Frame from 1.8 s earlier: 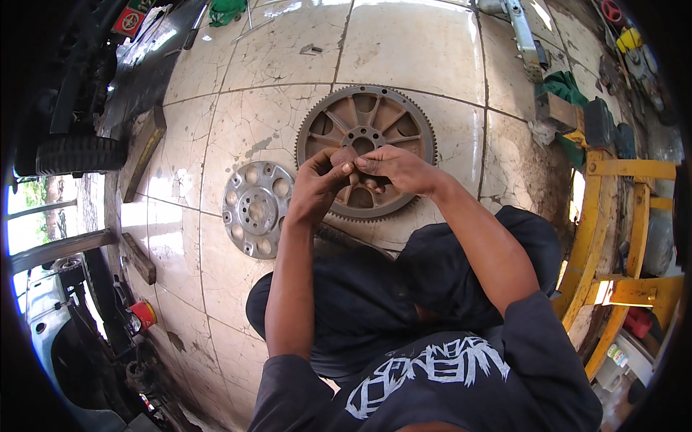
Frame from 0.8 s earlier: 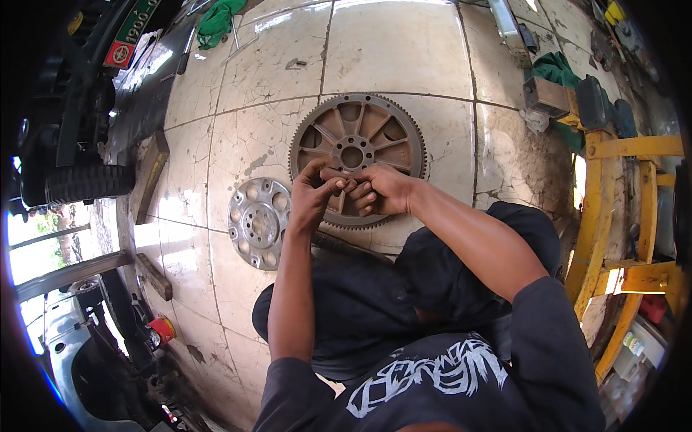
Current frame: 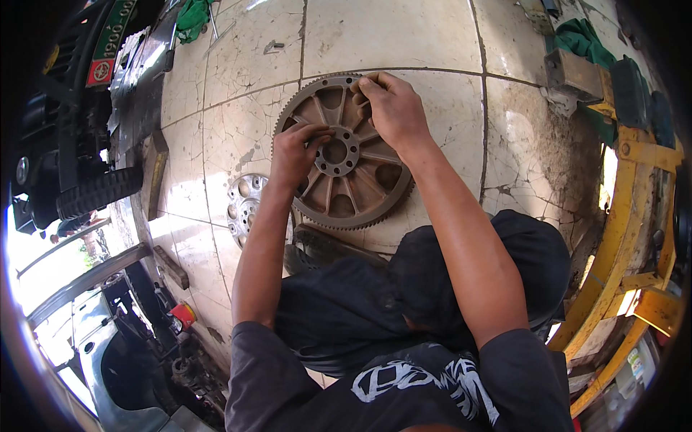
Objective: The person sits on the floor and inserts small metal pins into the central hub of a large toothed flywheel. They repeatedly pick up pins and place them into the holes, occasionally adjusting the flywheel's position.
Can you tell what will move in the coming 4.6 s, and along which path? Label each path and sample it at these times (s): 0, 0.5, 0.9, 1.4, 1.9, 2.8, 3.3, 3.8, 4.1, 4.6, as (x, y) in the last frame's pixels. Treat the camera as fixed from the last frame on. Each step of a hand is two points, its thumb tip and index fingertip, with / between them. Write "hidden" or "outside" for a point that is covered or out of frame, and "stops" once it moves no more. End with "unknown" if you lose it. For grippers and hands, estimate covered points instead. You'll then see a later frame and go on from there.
small brown piece of sandpaper: (328, 134) (327, 136) (329, 134) (331, 130) (314, 125) (363, 116) stops
left hand: (327, 138)/(329, 128) (326, 135)/(326, 129) (327, 134)/(329, 129) (336, 132)/(328, 127) (318, 135)/(321, 119) (298, 121)/(286, 108) (297, 119)/(282, 106) (295, 121)/(284, 111) (298, 116)/(285, 107) (300, 115)/(283, 107)
right hand: (363, 81)/(355, 92) (356, 81)/(356, 92) (363, 89)/(363, 96) (366, 87)/(373, 91) (333, 124)/(333, 115) (360, 119)/(373, 105) (363, 118)/(374, 108) (356, 112)/(370, 122) (361, 119)/(369, 101) (365, 116)/(375, 105)

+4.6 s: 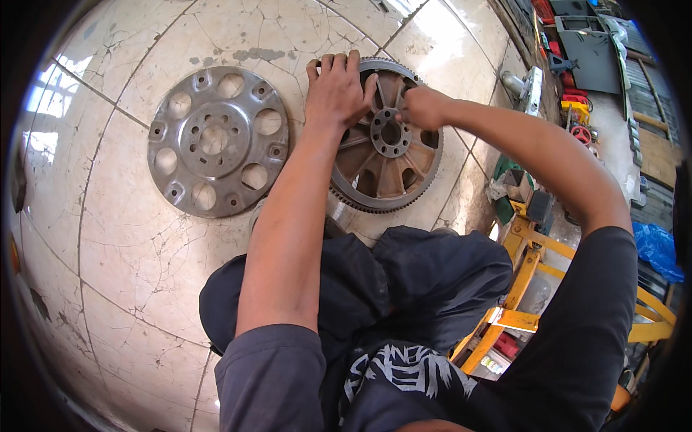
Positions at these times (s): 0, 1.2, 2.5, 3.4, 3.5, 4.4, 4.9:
small brown piece of sandpaper: (398, 116) (398, 110) (390, 110) (436, 122) (435, 118) (384, 109) (385, 108)
right hand: (401, 120)/(413, 119) (399, 114)/(409, 114) (396, 116)/(406, 111) (444, 124)/(443, 123) (442, 123)/(440, 120) (394, 114)/(397, 113) (394, 109)/(397, 109)

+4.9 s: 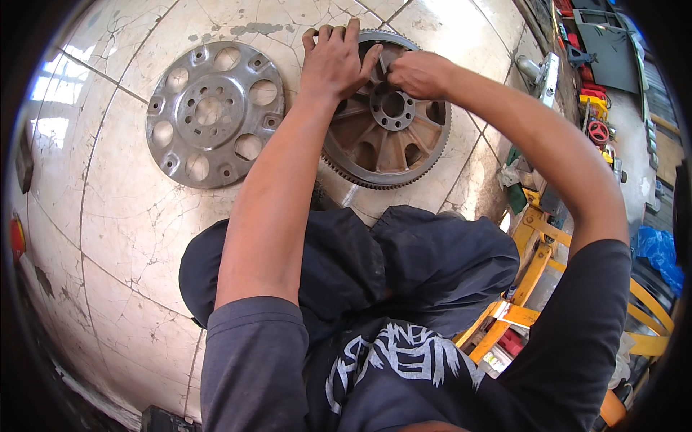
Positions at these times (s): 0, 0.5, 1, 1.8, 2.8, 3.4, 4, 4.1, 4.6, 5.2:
small brown piece of sandpaper: (390, 83) (390, 83) (391, 89) (395, 86) (382, 80) (410, 91) (389, 109) stops
left hand: (378, 49)/(351, 19) (376, 47)/(352, 26) (379, 48)/(354, 35) (377, 45)/(353, 34) (370, 45)/(349, 34) (370, 42)/(352, 34) (380, 42)/(353, 36) stops
right hand: (400, 84)/(404, 85) (398, 84)/(401, 88) (398, 93)/(408, 95) (395, 88)/(399, 91) (387, 84)/(394, 82) (423, 97)/(422, 94) (393, 116)/(402, 117) (395, 115)/(399, 113) (385, 113)/(394, 111) (383, 110)/(394, 110)

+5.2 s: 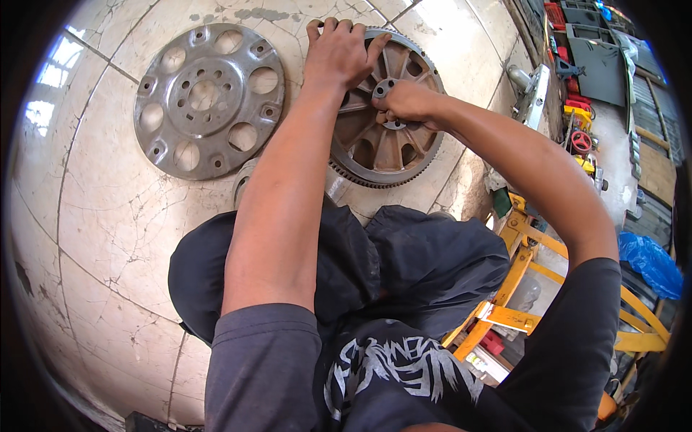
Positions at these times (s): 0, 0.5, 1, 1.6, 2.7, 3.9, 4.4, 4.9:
small brown piece of sandpaper: (382, 106) (380, 106) (377, 103) (378, 105) (383, 118) (416, 160) (401, 120) (380, 103)
left hand: (387, 38)/(358, 33) (386, 36)/(357, 32) (384, 37)/(353, 31) (380, 35)/(352, 30) (364, 30)/(343, 29) (364, 35)/(343, 31) (395, 87)/(376, 90) (383, 110)/(377, 91)
right hand: (377, 107)/(387, 108) (374, 108)/(387, 111) (370, 108)/(386, 109) (385, 107)/(392, 111) (394, 121)/(397, 124) (423, 161)/(410, 176) (409, 122)/(397, 130) (384, 139)/(386, 136)

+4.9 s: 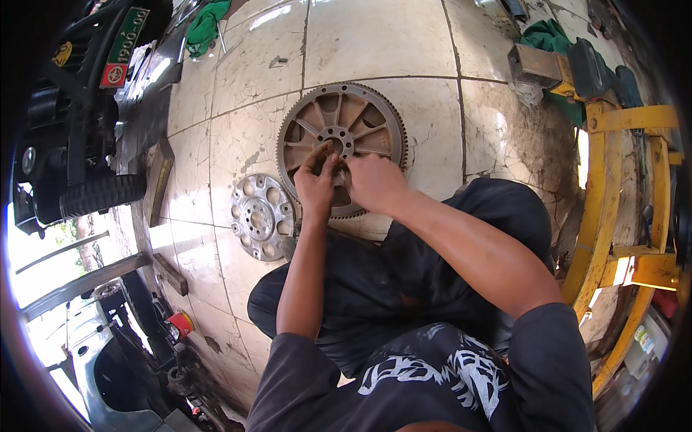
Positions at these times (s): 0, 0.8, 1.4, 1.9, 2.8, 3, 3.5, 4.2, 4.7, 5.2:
small brown piece of sandpaper: (328, 154) (337, 135) (336, 139) (343, 135) (342, 145) (340, 144) (335, 141) (332, 141) (324, 135) (334, 138)
left hand: (336, 155)/(329, 144) (337, 135)/(335, 126) (338, 137)/(341, 130) (335, 142)/(348, 132) (345, 137)/(329, 142) (334, 137)/(327, 139) (331, 143)/(326, 141) (340, 143)/(329, 144) (326, 134)/(313, 132) (339, 137)/(328, 138)
right hand: (346, 176)/(356, 168) (348, 110)/(354, 106) (367, 105)/(377, 95) (367, 112)/(383, 95) stops

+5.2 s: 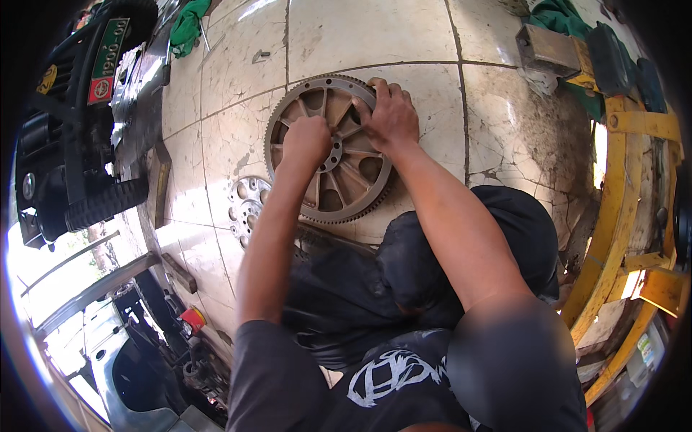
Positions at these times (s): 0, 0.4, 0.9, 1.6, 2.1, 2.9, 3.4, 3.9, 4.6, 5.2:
small brown piece of sandpaper: (325, 134) (334, 136) (331, 133) (333, 128) (325, 127) (330, 133) (338, 131) (332, 129) (274, 133) (325, 139)
left hand: (331, 133)/(319, 135) (332, 124)/(323, 136) (323, 131)/(328, 127) (320, 133)/(329, 126) (322, 117)/(314, 150) (325, 125)/(322, 137) (339, 131)/(326, 134) (331, 132)/(322, 123) (270, 128)/(277, 131) (325, 140)/(330, 138)

